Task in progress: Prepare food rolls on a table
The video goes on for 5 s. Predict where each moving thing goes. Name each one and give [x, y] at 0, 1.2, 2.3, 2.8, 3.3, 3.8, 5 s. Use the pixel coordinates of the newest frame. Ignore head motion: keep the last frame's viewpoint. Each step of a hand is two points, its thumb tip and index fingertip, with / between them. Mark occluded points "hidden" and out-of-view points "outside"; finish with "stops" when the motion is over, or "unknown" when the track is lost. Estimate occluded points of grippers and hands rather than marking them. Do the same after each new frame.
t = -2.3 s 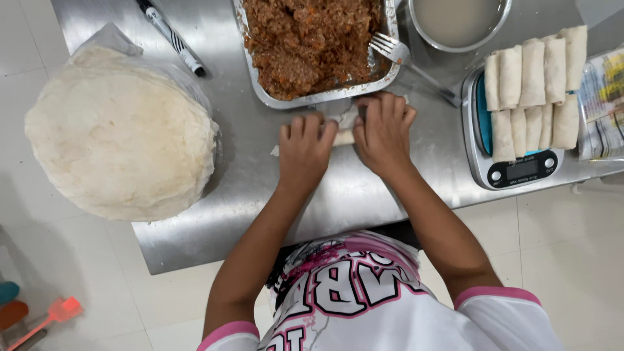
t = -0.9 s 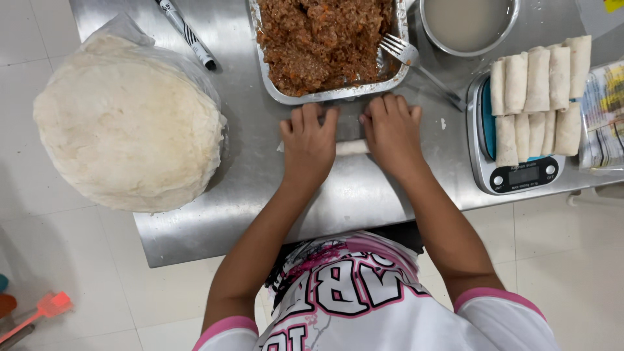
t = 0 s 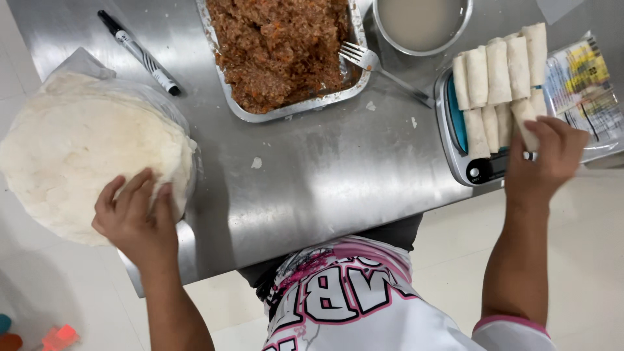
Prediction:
spring roll: [527, 125] [511, 124] stops
left hand: [162, 181]/[156, 183] [312, 216]/[294, 182] [343, 209]/[339, 194] [344, 212]/[337, 204] [282, 201]/[288, 203] [316, 212]/[315, 210] [318, 194]/[313, 188]
right hand: [524, 119]/[529, 124] [321, 215]/[328, 191] [355, 193]/[359, 171] [348, 208]/[357, 180] [363, 185]/[377, 184] [339, 199]/[346, 206] [346, 196]/[327, 191]

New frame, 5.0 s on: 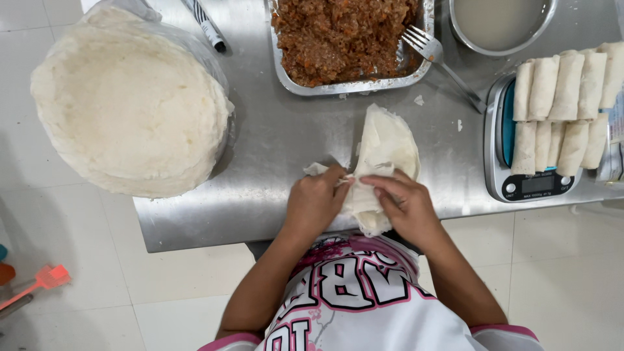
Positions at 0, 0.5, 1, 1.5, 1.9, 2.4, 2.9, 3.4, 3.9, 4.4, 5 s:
metal fork: [443, 64] [443, 64] [443, 64] [443, 64] [439, 68] [423, 47] [416, 164] [405, 191] [431, 96] stops
thin round spring roll wrapper: [380, 171] [367, 190] [385, 190] [485, 153] [329, 163] [357, 151] [358, 152] [358, 151] [359, 145] [360, 144] [342, 143]
ragged spring roll wrapper: [384, 151] [373, 152] [325, 173] [117, 92] [130, 111] stops
left hand: [349, 185]/[345, 178] [328, 168]/[330, 164] [291, 163]/[296, 162] [106, 120]/[83, 98] [364, 198]/[368, 155] [349, 208]/[356, 189] [359, 196]/[362, 204] [363, 200]/[361, 202] [368, 164]/[359, 155] [339, 169]/[308, 169] [320, 178]/[319, 174]
right hand: [378, 193]/[361, 184] [394, 192]/[380, 165] [402, 217]/[408, 159] [460, 191]/[495, 121] [445, 94]/[445, 74] [460, 62]/[438, 56] [440, 183]/[426, 167] [421, 213]/[408, 200] [403, 155]/[406, 136] [390, 162]/[415, 167] [359, 171]/[353, 169]

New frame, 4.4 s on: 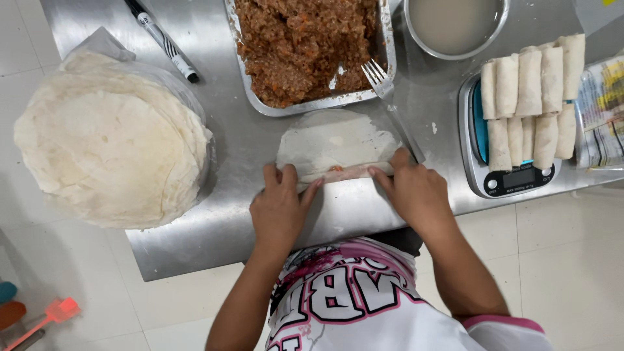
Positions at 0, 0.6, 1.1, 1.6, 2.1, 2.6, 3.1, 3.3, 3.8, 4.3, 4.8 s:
thin round spring roll wrapper: [339, 156] [319, 158] [333, 147] [335, 150] [338, 145] [343, 161] [343, 161] [341, 158] [341, 151] [344, 163] [345, 150]
left hand: [321, 182]/[291, 186] [304, 193]/[302, 189] [330, 190]/[339, 184] [339, 186]/[342, 179] [335, 154]/[336, 146] [341, 190]/[340, 178] [337, 192]/[335, 175] [338, 183]/[331, 178] [337, 166]/[340, 164] [332, 158]/[334, 157] [338, 150]/[337, 147]
right hand: [371, 171]/[397, 172] [339, 184]/[332, 183] [339, 185]/[335, 179] [352, 185]/[346, 180] [349, 151]/[347, 148] [425, 81]/[451, 50] [347, 192]/[348, 136] [348, 184]/[346, 173] [345, 168]/[342, 162] [358, 157]/[351, 153] [351, 143]/[351, 137]

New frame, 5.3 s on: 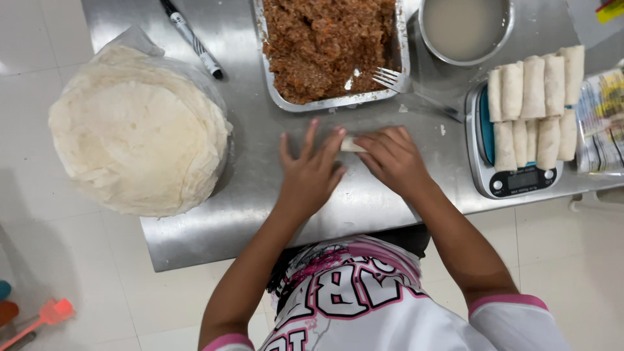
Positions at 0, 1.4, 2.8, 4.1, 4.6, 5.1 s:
thin round spring roll wrapper: [352, 144] [550, 143] stops
left hand: [347, 166]/[343, 129] [331, 185]/[326, 182] [338, 224]/[336, 191] [335, 209]/[331, 206] [330, 213]/[326, 196] [334, 210]/[328, 193]
right hand: [356, 150]/[351, 137] [342, 223]/[346, 200] [346, 229]/[354, 215] [355, 209]/[356, 197] [336, 221]/[343, 195] [345, 218]/[356, 186]

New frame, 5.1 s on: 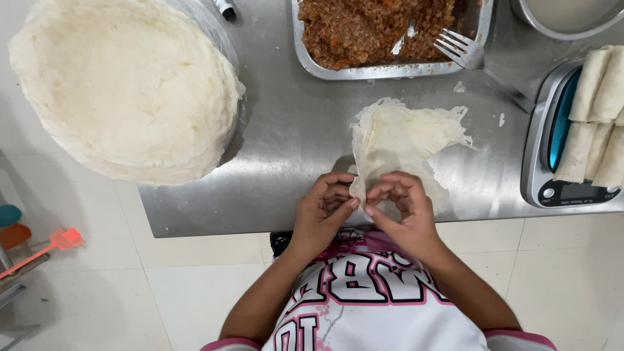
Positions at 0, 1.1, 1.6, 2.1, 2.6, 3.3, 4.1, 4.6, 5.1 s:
ragged spring roll wrapper: [402, 154] [410, 149] [402, 145] [401, 146] [408, 145] [403, 144] [415, 133] [406, 133] [402, 131]
ragged spring roll wrapper: [405, 164] [412, 160] [406, 157] [409, 162] [415, 157] [409, 164] [389, 184] [404, 179] [407, 181]
left hand: [356, 200]/[351, 179] [350, 200]/[355, 178] [361, 190]/[350, 172] [360, 200]/[357, 192] [365, 183]/[365, 175] [358, 185]/[354, 174] [353, 180]/[349, 177] [358, 177]/[354, 168] [363, 171]/[360, 164]
right hand: [366, 208]/[384, 174] [379, 184]/[383, 190] [371, 182]/[362, 173] [364, 177]/[360, 175] [370, 185]/[378, 173] [366, 189]/[372, 169] [409, 167]/[390, 164] [417, 176]/[402, 150] [401, 180]/[387, 154]

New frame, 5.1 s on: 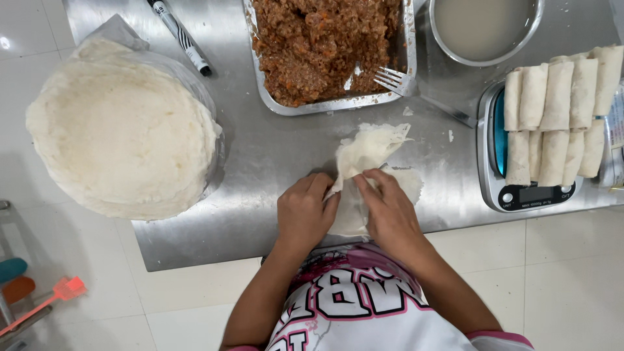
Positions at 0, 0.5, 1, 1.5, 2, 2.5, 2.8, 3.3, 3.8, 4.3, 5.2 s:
metal fork: [421, 95] [421, 95] [421, 95] [421, 95] [421, 95] [421, 95] [412, 88] [404, 77] [403, 76] [405, 110] [425, 85]
ragged spring roll wrapper: [366, 154] [369, 161] [348, 190] [347, 197] [242, 199] [349, 220] [339, 181] [332, 172] [339, 176] [344, 180] [343, 167]
ragged spring roll wrapper: [371, 198] [373, 199] [383, 176] [373, 179] [530, 196] [416, 173] [427, 180] stops
left hand: [335, 192]/[331, 186] [344, 192]/[340, 182] [304, 178]/[303, 166] [294, 174]/[305, 182] [196, 184]/[208, 193] [338, 166]/[350, 163] [332, 161]/[331, 157] [378, 226]/[398, 209] [376, 173]/[359, 145] [383, 236]/[382, 225] [336, 170]/[334, 176]
right hand: [372, 198]/[356, 175] [376, 206]/[361, 196] [400, 207]/[420, 158] [394, 190]/[403, 165] [535, 218]/[610, 186] [426, 132]/[446, 100] [443, 102]/[424, 91] [448, 99]/[421, 71] [444, 81]/[412, 71] [429, 116]/[406, 107] [425, 115]/[427, 87]

